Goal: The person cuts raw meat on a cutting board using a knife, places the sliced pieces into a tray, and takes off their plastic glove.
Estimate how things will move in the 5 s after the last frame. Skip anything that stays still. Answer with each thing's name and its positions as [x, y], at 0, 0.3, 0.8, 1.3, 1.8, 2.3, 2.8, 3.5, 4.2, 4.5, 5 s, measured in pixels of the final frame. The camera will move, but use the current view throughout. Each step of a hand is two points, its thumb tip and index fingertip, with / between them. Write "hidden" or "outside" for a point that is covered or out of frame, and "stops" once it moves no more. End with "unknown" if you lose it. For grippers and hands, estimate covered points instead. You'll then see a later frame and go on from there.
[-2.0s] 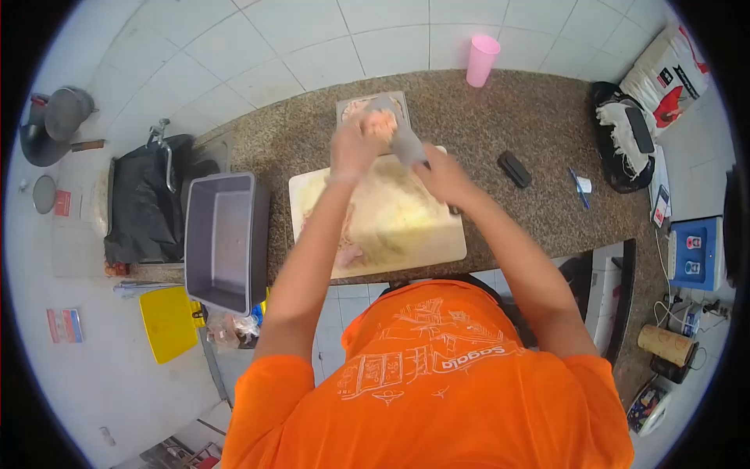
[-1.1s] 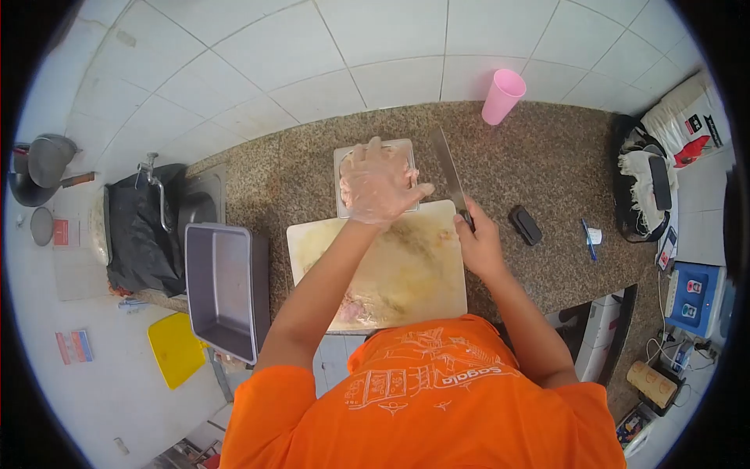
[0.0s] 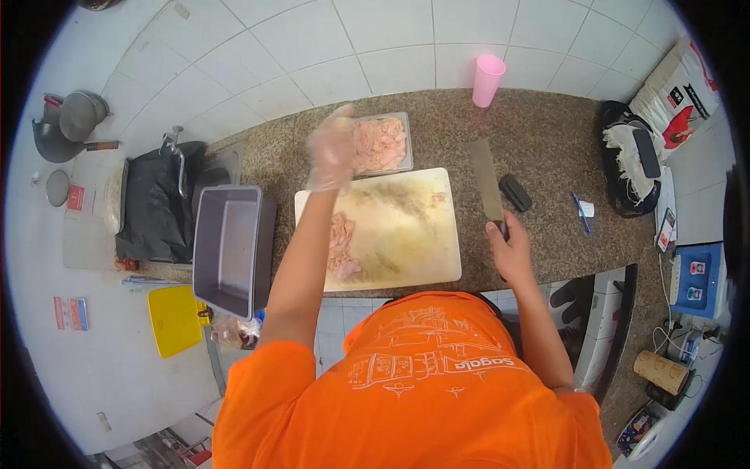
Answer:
steel cleaver with black handle: [489, 188] [477, 220] [449, 233] [461, 242] [460, 243] [424, 252] [434, 233] [427, 230] [447, 219] [421, 243] [364, 226]
large piece of raw meat: hidden hidden hidden [324, 233] [335, 222] [389, 241] [392, 238] [392, 237] [403, 218] [392, 232] [397, 224]
left hand: [345, 118]/[354, 117] [322, 226]/[313, 228] [311, 225]/[314, 232] [317, 230]/[312, 230] [329, 201]/[335, 213] [380, 247]/[370, 242] [370, 237]/[364, 225] [388, 258]/[389, 258] [379, 215]/[383, 214] [378, 245]/[368, 248] [382, 256]/[376, 256]
right hand: [491, 225]/[492, 212] [478, 257]/[478, 250] [459, 272]/[462, 258] [470, 278]/[472, 266] [468, 277]/[468, 267] [444, 276]/[450, 272] [447, 265]/[452, 263] [448, 261]/[454, 259] [459, 254]/[465, 249] [441, 270]/[444, 266] [391, 247]/[393, 241]

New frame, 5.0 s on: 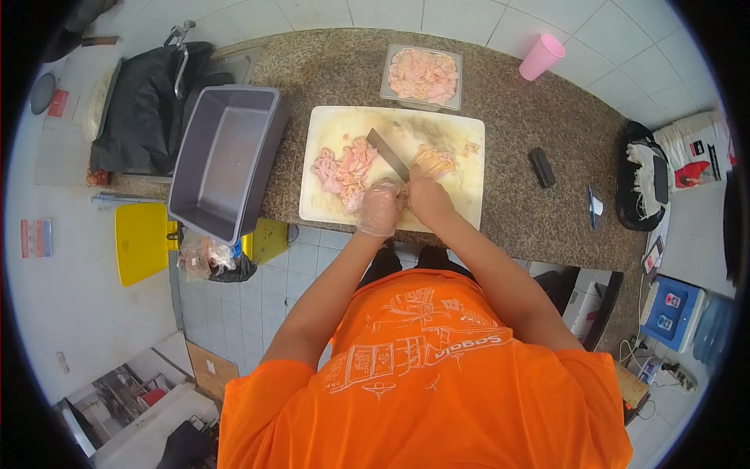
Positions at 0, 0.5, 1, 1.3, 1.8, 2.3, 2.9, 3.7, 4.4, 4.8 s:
steel cleaver with black handle: [390, 157] [488, 231] [445, 197] [437, 190] [441, 195] [459, 177] [413, 167] [381, 171] [479, 197] [450, 191]
large piece of raw meat: [429, 163] [435, 167] [417, 179] [421, 178] [408, 176] [424, 175] [426, 171] [423, 172] [437, 177] [436, 179]
left hand: [405, 193]/[397, 193] [427, 152]/[412, 151] [406, 176]/[400, 171] [403, 189]/[406, 184] [395, 176]/[399, 160] [414, 168]/[415, 164] [404, 206]/[405, 201] [393, 213]/[393, 210] [435, 191]/[428, 176] [441, 195]/[438, 169]
right hand: [416, 186]/[418, 180] [495, 262]/[503, 254] [458, 228]/[466, 224] [460, 225]/[459, 217] [460, 227]/[463, 222] [464, 212]/[472, 210] [434, 198]/[435, 189] [410, 199]/[413, 193] [484, 231]/[494, 225] [451, 217]/[458, 212]

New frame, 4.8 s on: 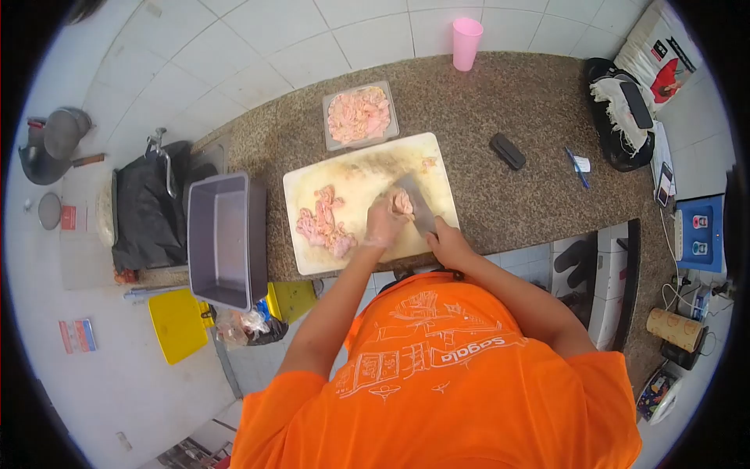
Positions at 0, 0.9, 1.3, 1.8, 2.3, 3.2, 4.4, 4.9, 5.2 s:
steel cleaver with black handle: [420, 210] [401, 91] [412, 96] [435, 159] [443, 181] [404, 219] [486, 211] [487, 209] [468, 204]
large piece of raw meat: [402, 204] [367, 91] hidden hidden hidden hidden hidden hidden hidden
small piece of raw meat: hidden hidden hidden hidden [310, 185] [383, 219] [331, 114] hidden hidden
left hand: [411, 217]/[401, 195] [364, 92]/[361, 78] [379, 118]/[384, 97] [324, 197]/[316, 202] [314, 184]/[317, 189] [380, 225]/[381, 218] [326, 102]/[325, 100] [330, 193]/[314, 193] [322, 190]/[315, 192]
right hand: [428, 234]/[435, 227] [417, 116]/[422, 110] [432, 123]/[435, 117] [457, 189]/[453, 182] [465, 213]/[463, 207] [430, 241]/[432, 237] [503, 245]/[507, 239] [504, 240]/[506, 233] [488, 235]/[492, 227]

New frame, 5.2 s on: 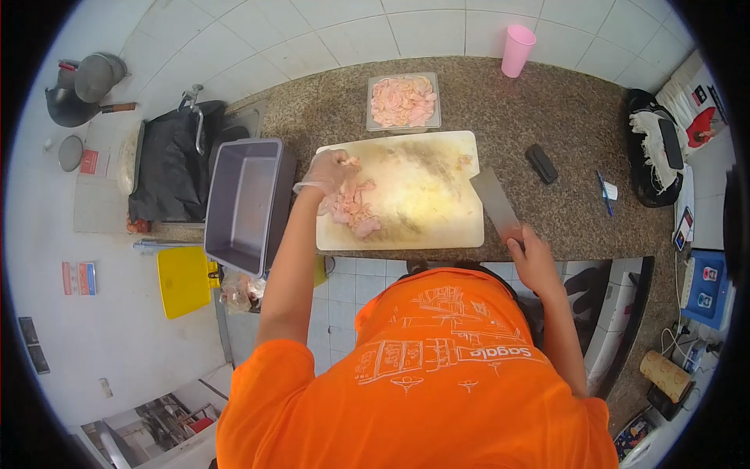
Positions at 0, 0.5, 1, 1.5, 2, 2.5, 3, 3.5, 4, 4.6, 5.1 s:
steel cleaver with black handle: [498, 208] [458, 195] [437, 204] [448, 214] [453, 192] [428, 207] [432, 205] [435, 209] [409, 182] [422, 212] [430, 213]
pink piece of raw meat: [349, 164] [421, 189] [418, 193] [415, 185] [421, 187] [409, 205] [391, 200] [417, 213] [416, 211] stops
left hand: [355, 169]/[348, 169] [417, 179]/[419, 179] [413, 196]/[405, 196] [408, 188]/[402, 184] [416, 178]/[418, 182] [404, 203]/[397, 200] [383, 199]/[385, 196] [410, 231]/[413, 222] [413, 222]/[408, 218] [411, 228]/[405, 225] [413, 222]/[403, 222]
right hand: [512, 241]/[517, 234] [470, 228]/[479, 226] [460, 232]/[460, 227] [465, 242]/[470, 237] [464, 224]/[472, 219] [451, 235]/[455, 229] [451, 228]/[457, 220] [461, 235]/[468, 229] [433, 208]/[436, 201] [445, 234]/[447, 231] [454, 236]/[459, 230]

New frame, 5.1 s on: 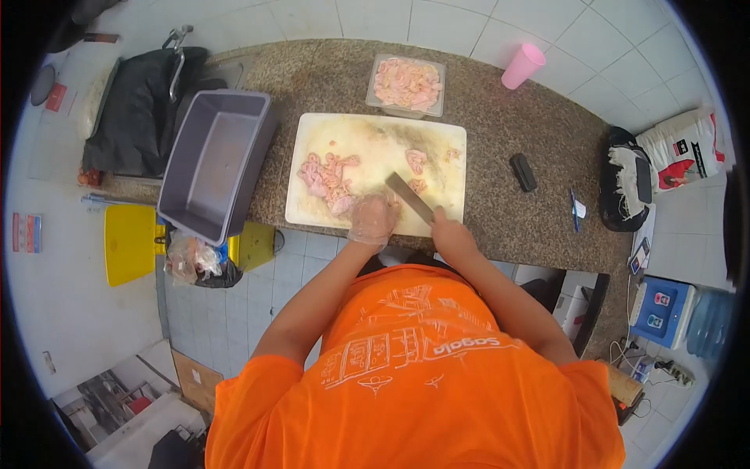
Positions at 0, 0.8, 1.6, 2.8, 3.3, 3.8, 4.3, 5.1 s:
steel cleaver with black handle: [412, 199] [421, 190] [468, 86] [462, 168] [436, 180] [410, 169] [429, 196] [435, 189]
pink piece of raw meat: [407, 193] [402, 177] [423, 76] hidden hidden hidden hidden hidden
strip of raw meat: hidden hidden hidden [350, 162] [409, 177] [402, 183] stops
left hand: [396, 205]/[385, 204] [409, 188]/[402, 164] [430, 94]/[423, 60] [356, 163]/[344, 162] [416, 174]/[408, 165] [395, 197]/[396, 196] [400, 183]/[389, 178] [392, 176]/[388, 179]
right hand: [434, 226]/[440, 220] [431, 215]/[433, 203] [481, 120]/[490, 120] [475, 206]/[479, 199] [442, 214]/[450, 212] [431, 201]/[432, 195] [449, 230]/[452, 225] [444, 224]/[452, 220]

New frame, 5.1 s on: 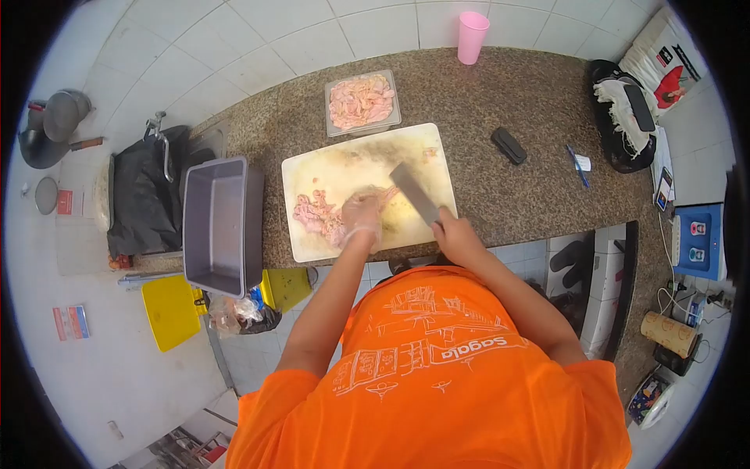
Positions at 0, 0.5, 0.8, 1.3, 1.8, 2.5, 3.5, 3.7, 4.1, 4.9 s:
steel cleaver with black handle: [416, 196] [384, 192] [399, 201] [422, 195] [411, 202] [410, 216] [378, 101] [370, 84] [415, 92] [426, 172]
strip of raw meat: [384, 196] [385, 200] [384, 215] [385, 215] [380, 204] [363, 214] [347, 94] [345, 92] hidden hidden
left hand: [376, 194]/[374, 198] [385, 223]/[384, 215] [384, 216]/[375, 207] [372, 197]/[368, 199] [369, 209]/[360, 207] [365, 216]/[365, 209] [353, 108]/[349, 94] [330, 93]/[330, 87] [366, 91]/[360, 71] [319, 212]/[311, 209]
right hand: [435, 227]/[442, 220] [411, 216]/[414, 212] [423, 223]/[427, 217] [441, 222]/[447, 214] [432, 231]/[439, 227] [432, 244]/[433, 235] [399, 126]/[402, 113] [403, 104]/[403, 96] [444, 116]/[444, 106] [449, 202]/[446, 187]

